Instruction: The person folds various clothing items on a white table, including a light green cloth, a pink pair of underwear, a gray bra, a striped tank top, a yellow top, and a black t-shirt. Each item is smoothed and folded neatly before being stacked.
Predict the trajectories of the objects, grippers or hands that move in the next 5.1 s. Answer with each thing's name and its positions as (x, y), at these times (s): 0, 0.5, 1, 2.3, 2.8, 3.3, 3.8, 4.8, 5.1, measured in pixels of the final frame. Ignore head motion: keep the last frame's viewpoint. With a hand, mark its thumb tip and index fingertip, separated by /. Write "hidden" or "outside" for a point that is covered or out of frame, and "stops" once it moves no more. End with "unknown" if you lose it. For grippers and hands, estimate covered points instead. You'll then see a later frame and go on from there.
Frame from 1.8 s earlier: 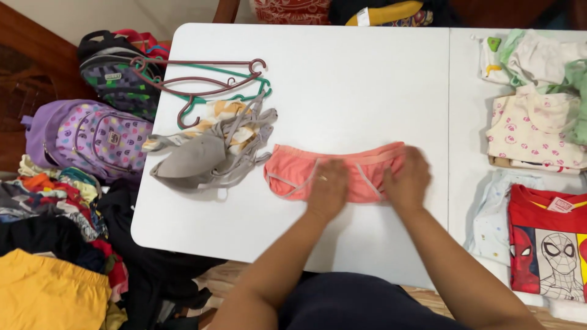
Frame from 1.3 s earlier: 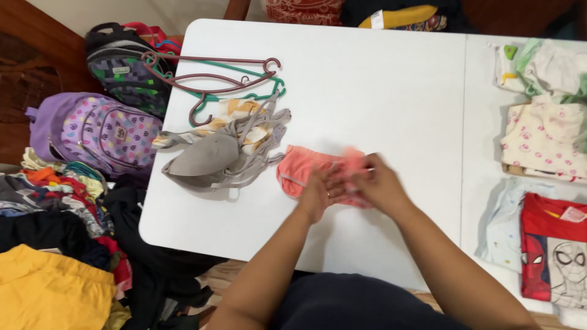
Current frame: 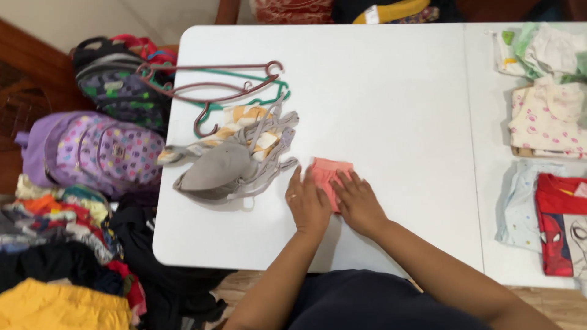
pink underwear: (330, 182) (343, 185) (439, 160) (563, 36) (568, 44) hidden hidden hidden hidden
gray bra: (225, 169) (225, 169) (225, 169) (225, 169) (225, 169) (225, 169) (215, 186) (241, 215) (260, 206)
left hand: (318, 191)/(306, 171) (330, 176)/(317, 178) (407, 151)/(394, 146) (517, 70)/(508, 39) (399, 133)/(387, 114) (216, 192)/(191, 170) (197, 180)/(193, 165) (211, 201)/(220, 189) (233, 197)/(241, 186)
right hand: (340, 202)/(332, 180) (343, 186)/(350, 175) (442, 163)/(449, 149) (548, 63)/(558, 40) (424, 118)/(423, 97) (298, 188)/(287, 173) (204, 186)/(187, 146) (290, 183)/(284, 172) (266, 162)/(276, 144)

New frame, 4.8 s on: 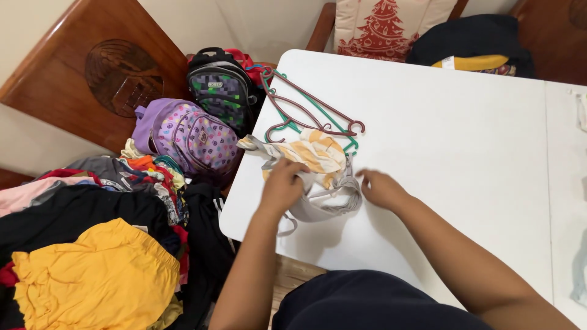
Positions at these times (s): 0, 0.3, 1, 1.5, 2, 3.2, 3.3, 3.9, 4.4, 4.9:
gray bra: (321, 200) (334, 200) (334, 198) (337, 197) (336, 204) (337, 217) stops
bunch of green and brown hangers: (310, 112) (310, 112) (312, 113) (316, 109) (322, 110) (319, 116) (317, 114) (322, 109) (238, 126) (195, 87)
yellow and white striped tank top: (307, 154) (307, 154) (307, 154) (307, 154) (307, 154) (290, 168) (290, 170) (289, 169) (311, 165) (311, 165)
left hand: (296, 180)/(306, 171) (315, 182)/(325, 175) (314, 182)/(321, 175) (313, 183)/(320, 175) (323, 192)/(333, 186) (320, 179)/(312, 173) (320, 183)/(311, 175) (326, 170)/(314, 165) (268, 150)/(271, 152) (186, 122)/(183, 125)
right hand: (363, 188)/(358, 177) (344, 162)/(356, 149) (359, 159)/(356, 159) (359, 160)/(359, 159) (362, 163)/(368, 166) (342, 154)/(345, 145) (340, 154)/(344, 147) (340, 153)/(343, 144) (289, 179)/(281, 155) (214, 151)/(213, 134)

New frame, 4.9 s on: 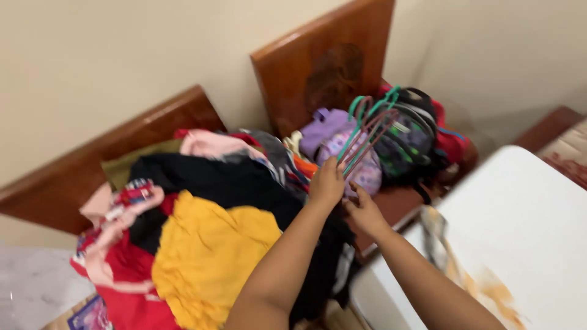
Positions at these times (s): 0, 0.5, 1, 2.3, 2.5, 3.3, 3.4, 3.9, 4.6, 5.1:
bunch of green and brown hangers: (365, 133) (336, 110) (309, 113) stops
left hand: (342, 164)/(336, 163) (315, 130)/(302, 114) (362, 189)/(357, 169) outside outside outside outside outside outside outside
right hand: (344, 201)/(351, 182) (329, 175)/(334, 164) (391, 223)/(394, 204) outside outside outside outside outside outside outside

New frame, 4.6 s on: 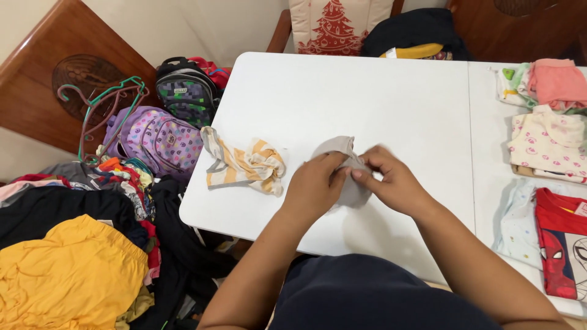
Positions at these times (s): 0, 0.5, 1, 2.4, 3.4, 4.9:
gray bra: (347, 172) (357, 182) (366, 186) (378, 149) (326, 140) (338, 161)
left hand: (346, 171)/(346, 163) (355, 167)/(351, 167) (353, 164)/(351, 161) (318, 151)/(315, 141) (299, 123)/(314, 117) (336, 148)/(343, 151)
right hand: (352, 176)/(351, 175) (363, 160)/(356, 152) (367, 160)/(364, 159) (417, 137)/(409, 141) (387, 166)/(377, 155) (364, 149)/(363, 128)

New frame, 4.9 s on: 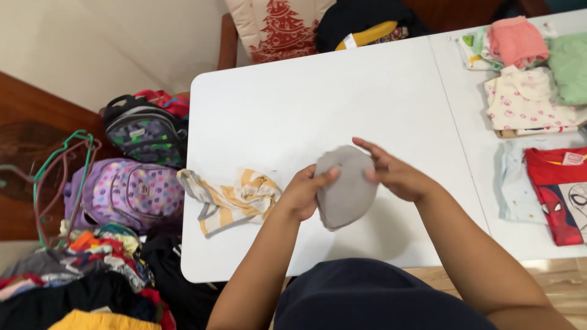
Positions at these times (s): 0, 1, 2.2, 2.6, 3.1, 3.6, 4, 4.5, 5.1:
gray bra: (346, 187) (361, 169) outside outside outside outside outside outside hidden
left hand: (338, 172)/(341, 169) (342, 165)/(345, 167) outside outside outside outside outside outside (406, 273)/(371, 262)
right hand: (367, 167)/(355, 141) (377, 146)/(370, 138) outside outside outside outside outside outside (416, 275)/(397, 257)

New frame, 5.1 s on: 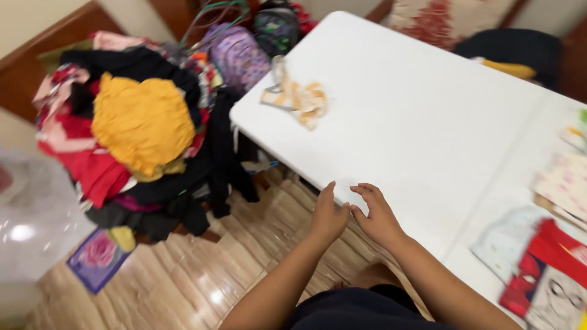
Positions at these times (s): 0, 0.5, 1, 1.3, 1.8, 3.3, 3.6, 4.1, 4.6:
yellow and white striped tank top: (296, 97) (296, 97) (289, 97) (287, 88) (326, 40) (382, 114) (382, 109) (364, 135) (373, 138)
left hand: (347, 205)/(332, 181) (308, 163)/(295, 151) (272, 98)/(266, 106) (282, 76)/(280, 74) (319, 43)/(320, 39) (317, 103)/(311, 104) (318, 96)/(312, 95) (326, 109)/(327, 100) (350, 90)/(344, 74)
right hand: (352, 208)/(351, 189) (312, 150)/(311, 136) (299, 126)/(295, 124) (294, 87)/(294, 69) outside (406, 166)/(419, 175) (431, 157)/(444, 155) (401, 146)/(410, 140) (447, 137)/(469, 133)

